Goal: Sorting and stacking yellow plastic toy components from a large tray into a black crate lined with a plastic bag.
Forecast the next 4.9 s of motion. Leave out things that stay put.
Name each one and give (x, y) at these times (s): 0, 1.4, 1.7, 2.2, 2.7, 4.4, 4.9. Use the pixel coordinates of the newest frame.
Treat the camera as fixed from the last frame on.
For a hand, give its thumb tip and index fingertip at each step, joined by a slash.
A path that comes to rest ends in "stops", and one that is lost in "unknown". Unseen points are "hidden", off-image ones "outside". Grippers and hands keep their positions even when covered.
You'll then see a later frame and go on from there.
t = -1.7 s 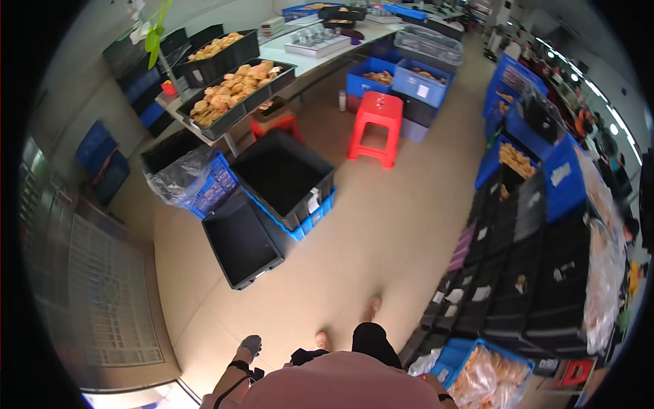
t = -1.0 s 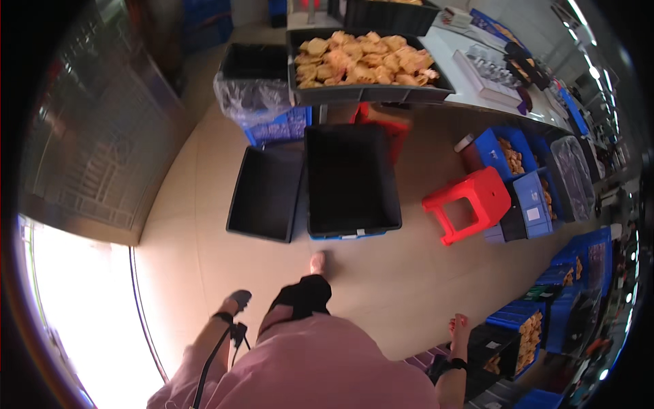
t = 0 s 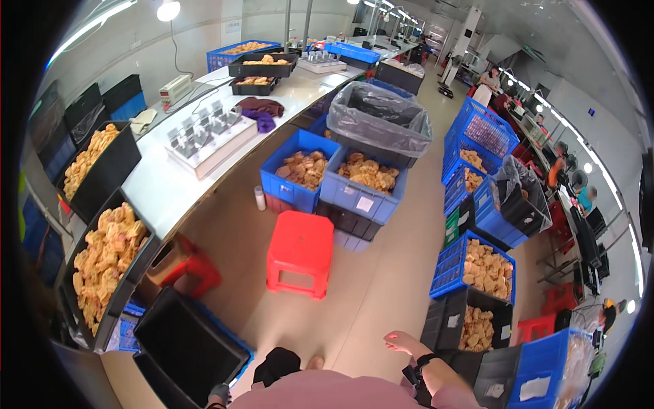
black crate lined with a plastic bag: (380, 124) (378, 127) (382, 152) (373, 225) (319, 333) (192, 353) (188, 357)
left hand: (228, 385)/(228, 383) (289, 302)/(294, 304) (301, 209)/(287, 208) (295, 245)/(295, 239) (257, 374)/(248, 363) outside outside/(194, 408)
right hand: (382, 338)/(382, 339) (420, 158)/(420, 160) (434, 199)/(436, 200) (444, 287)/(445, 278) (424, 327)/(422, 321) unknown

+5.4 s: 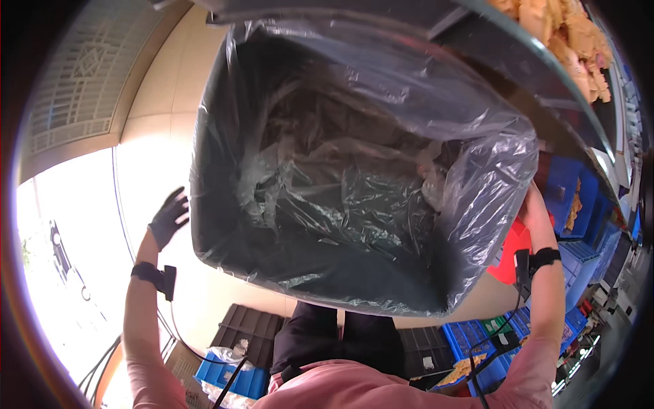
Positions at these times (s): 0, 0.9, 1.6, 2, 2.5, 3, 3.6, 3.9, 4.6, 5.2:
black crate lined with a plastic bag: (353, 174) (354, 182) (348, 169) (366, 165) (360, 164) (334, 160) (353, 172) (370, 185) (372, 183) (379, 154)
left hand: (175, 196)/(181, 186) (178, 180)/(185, 174) (250, 227)/(259, 218) (266, 210)/(275, 212) (268, 163)/(277, 163) (257, 198)/(268, 199) (280, 255)/(289, 244) (339, 278)/(341, 267) (355, 282)/(353, 275) (313, 330)/(312, 322)
right hand: (520, 170)/(512, 163) (521, 211)/(518, 204) (383, 112)/(379, 88) (346, 101)/(354, 79) (302, 128)/(301, 108) (434, 76)/(424, 62) (539, 128)/(527, 128) (513, 138)/(503, 138) (525, 150)/(517, 149) (453, 214)/(449, 196)

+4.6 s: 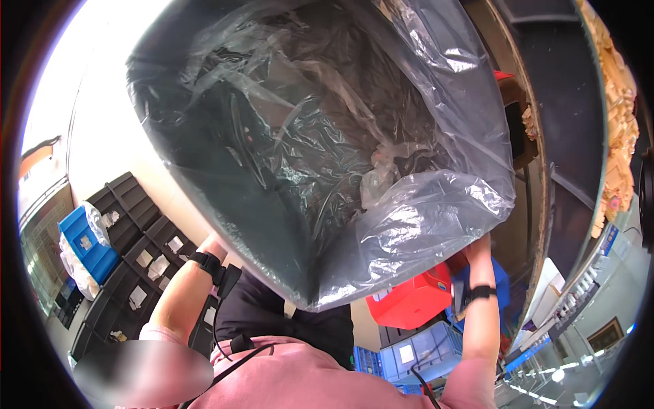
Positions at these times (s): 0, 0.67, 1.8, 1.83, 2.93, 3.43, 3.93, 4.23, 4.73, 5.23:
black crate lined with a plastic bag: (322, 138) (347, 119) (319, 105) stops
yellow plastic toy component: hidden hidden (615, 241) (609, 263) (582, 241) (587, 285) (574, 284) (564, 289) (574, 265) (558, 263)
yellow plastic toy component: hidden hidden hidden hidden (627, 285) (605, 301) (601, 250) (598, 245) (595, 236) (581, 235)
yellow plastic toy component: hidden hidden hidden hidden hidden hidden (595, 141) (618, 157) (617, 275) (593, 268)
left hand: (240, 219)/(242, 211) (174, 241)/(177, 233) (623, 231)/(615, 219) (626, 234)/(617, 223) (600, 199)/(594, 207) (614, 248)/(605, 246) (600, 246)/(606, 219) (586, 260)/(598, 214) (594, 235)/(589, 210) (581, 245)/(570, 202)
right hand: (475, 220)/(468, 214) (374, 219)/(381, 203) (605, 262)/(626, 237) (592, 297)/(621, 261) unknown

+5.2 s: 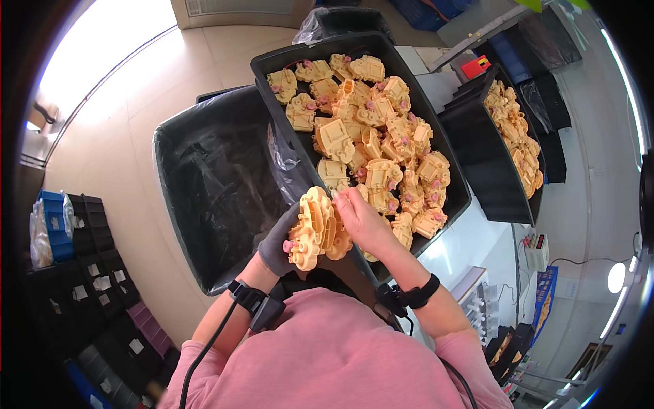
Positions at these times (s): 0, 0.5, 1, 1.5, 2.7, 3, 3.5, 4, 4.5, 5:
yellow plastic toy component: (308, 231) (258, 231) (218, 243) (232, 288) (255, 206) (285, 217) (284, 214) (284, 208) (281, 203) (285, 207)
yellow plastic toy component: (322, 218) (277, 216) (239, 232) (255, 276) (263, 212) (290, 227) (287, 223) stops
yellow plastic toy component: (339, 234) (299, 220) (264, 235) (282, 278) (267, 217) (292, 231) (288, 228) (289, 224) (286, 226) (284, 227)
yellow plastic toy component: (383, 175) (382, 178) (354, 208) (304, 279) (276, 228) (298, 241) (292, 239) hidden hidden hidden
left hand: (296, 209)/(317, 207) (240, 208)/(269, 196) (212, 219)/(235, 207) (235, 272)/(251, 249) (250, 220)/(261, 205) (289, 201)/(282, 206) (278, 220)/(280, 205) (275, 212)/(284, 199) stops
right hand: (339, 196)/(340, 201) (394, 179)/(392, 155) (373, 214)/(365, 198) (318, 274)/(302, 275) (277, 224)/(283, 222) (295, 237)/(309, 237) (296, 235)/(309, 234) (286, 236)/(285, 229) (282, 223)/(283, 218) (284, 222)/(283, 217)

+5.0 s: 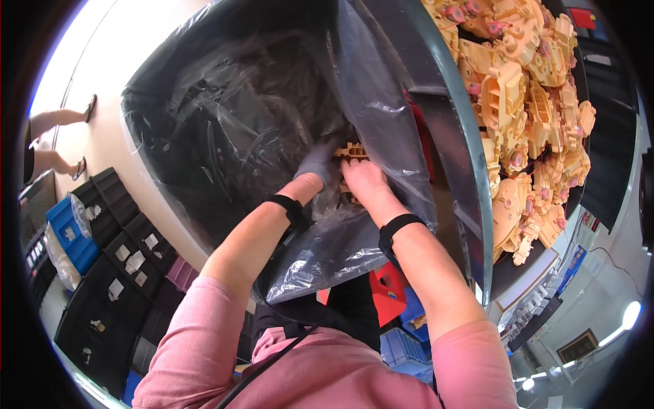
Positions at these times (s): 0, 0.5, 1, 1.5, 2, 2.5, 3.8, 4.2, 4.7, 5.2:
yellow plastic toy component: hidden hidden hidden hidden hidden hidden (528, 243) (532, 239) (499, 346) (458, 323)
yellow plastic toy component: hidden hidden hidden hidden hidden hidden (502, 225) (502, 225) (502, 225) (512, 205)
left hand: (340, 159)/(344, 139) (337, 162)/(335, 144) (344, 154)/(344, 150) (351, 151)/(347, 139) (345, 158)/(345, 149) (353, 172)/(347, 144) (307, 179)/(285, 131) (397, 269)/(409, 202) (478, 339)/(501, 268) (431, 315)/(455, 258)
right hand: (350, 172)/(348, 164) (357, 179)/(350, 163) (360, 169)/(352, 155) (366, 172)/(363, 166) (370, 190)/(365, 180) (359, 208)/(356, 189) (511, 318)/(512, 306) (507, 246)/(532, 225) (521, 320)/(519, 281) (520, 225)/(529, 198)

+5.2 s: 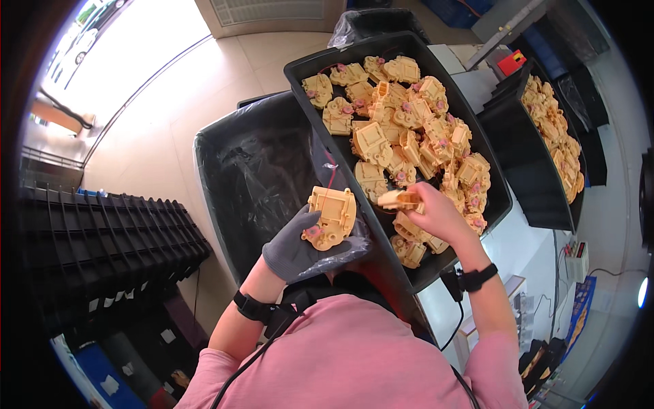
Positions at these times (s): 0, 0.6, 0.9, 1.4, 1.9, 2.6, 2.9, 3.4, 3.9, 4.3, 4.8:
yellow plastic toy component: (330, 218) (357, 237) (365, 250) (367, 263) (351, 265) (292, 257) (266, 254) (250, 260) (242, 252) (250, 256) (240, 258)
yellow plastic toy component: (401, 200) (408, 231) (395, 248) (391, 257) (368, 252) (312, 245) (290, 242) (275, 255) (265, 244) (276, 248) (264, 252)
yellow plastic toy component: (420, 200) (420, 200) (420, 200) (420, 200) (414, 205) (407, 214) (326, 237) (305, 266) (299, 253) (309, 259) (297, 259)
yellow plastic toy component: (408, 226) (408, 226) (408, 226) (408, 226) (408, 226) (408, 226) (408, 226) (408, 226) (437, 208) (288, 274) (283, 266)
left hand: (316, 211)/(340, 206) (356, 256)/(365, 220) (371, 274)/(369, 227) (373, 280)/(373, 244) (338, 253)/(355, 244) (283, 244)/(308, 230) (256, 231)/(287, 224) (251, 243)/(270, 238) (240, 242)/(263, 229) (257, 257)/(267, 230) (240, 257)/(259, 239)
right hand: (409, 211)/(412, 193) (420, 244)/(417, 224) (407, 256)/(396, 246) (407, 265)/(400, 254) (415, 235)/(415, 201) (407, 228)/(417, 206) (306, 256)/(324, 226) (342, 257)/(346, 229) (437, 230)/(439, 218) (322, 269)/(305, 261) (298, 255)/(296, 240)

